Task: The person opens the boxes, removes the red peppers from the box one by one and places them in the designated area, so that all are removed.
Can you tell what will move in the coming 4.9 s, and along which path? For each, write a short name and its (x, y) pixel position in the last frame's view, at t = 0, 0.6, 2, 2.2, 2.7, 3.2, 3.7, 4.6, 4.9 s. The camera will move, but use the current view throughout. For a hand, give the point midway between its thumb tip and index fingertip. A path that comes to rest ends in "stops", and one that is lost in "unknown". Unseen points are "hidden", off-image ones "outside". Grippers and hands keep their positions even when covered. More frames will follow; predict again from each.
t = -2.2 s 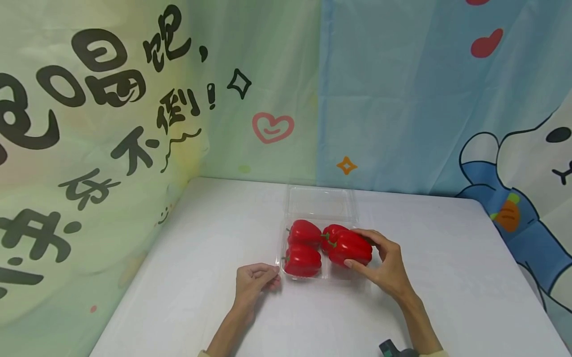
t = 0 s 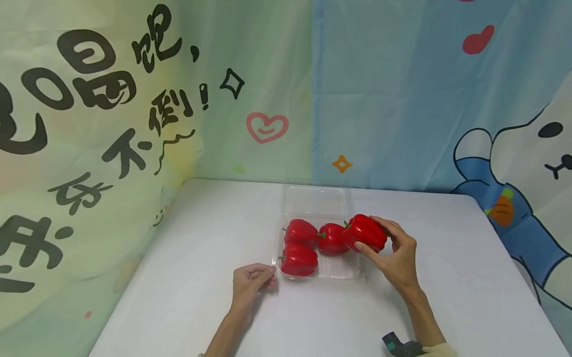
red bell pepper: (365, 233) (369, 232) (377, 224) (378, 223) (383, 223) (383, 219) stops
right hand: (374, 229) (377, 226) (387, 219) (389, 218) (395, 217) (396, 214) (397, 212) stops

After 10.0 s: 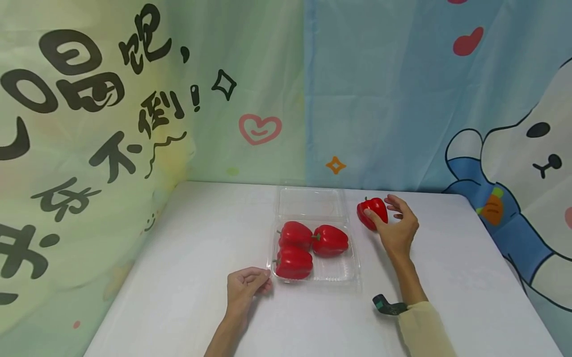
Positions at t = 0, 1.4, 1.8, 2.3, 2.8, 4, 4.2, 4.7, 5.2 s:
right hand: (388, 201) (354, 221) (349, 225) (346, 229) (343, 232) (340, 235) stops

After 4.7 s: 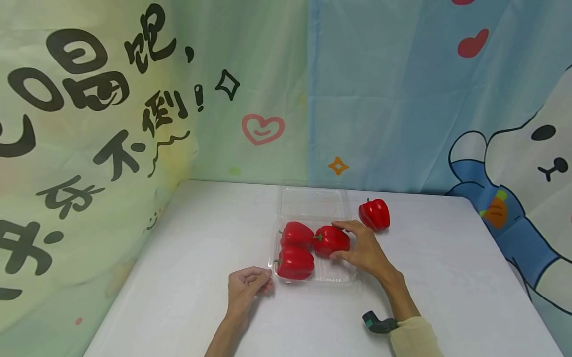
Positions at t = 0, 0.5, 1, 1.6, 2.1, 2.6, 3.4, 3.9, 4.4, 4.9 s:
red bell pepper: (332, 241) (331, 241) (332, 239) (333, 237) (334, 237) (335, 235) (341, 232) (342, 230) stops
right hand: (341, 238) (341, 237) (340, 236) (342, 235) (342, 234) (343, 232) (348, 228) (350, 227) stops

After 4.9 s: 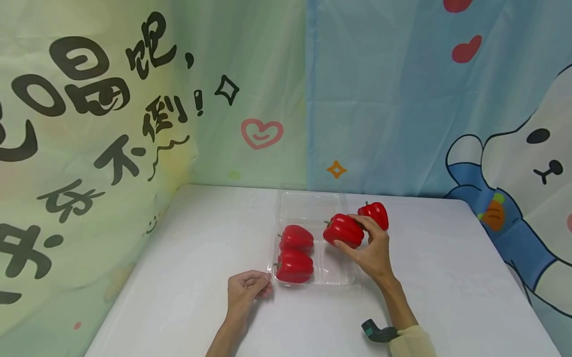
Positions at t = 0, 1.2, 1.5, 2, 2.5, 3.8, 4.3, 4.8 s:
red bell pepper: (344, 231) (352, 228) (355, 228) (359, 226) (363, 225) (370, 223) (373, 224) (377, 223)
right hand: (352, 227) (361, 223) (364, 222) (368, 221) (371, 220) (380, 217) (383, 217) (386, 217)

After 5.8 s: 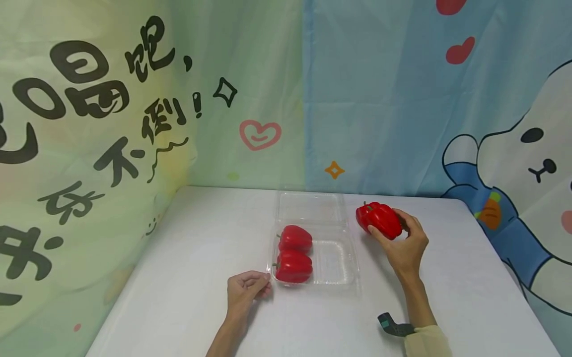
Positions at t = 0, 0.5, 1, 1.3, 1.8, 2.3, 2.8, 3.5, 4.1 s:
red bell pepper: (382, 222) (387, 221) (391, 223) (394, 223) (398, 223) (402, 223) (405, 224) stops
right hand: (392, 216) (396, 215) (399, 216) (403, 216) (407, 216) (413, 216) (416, 216) stops

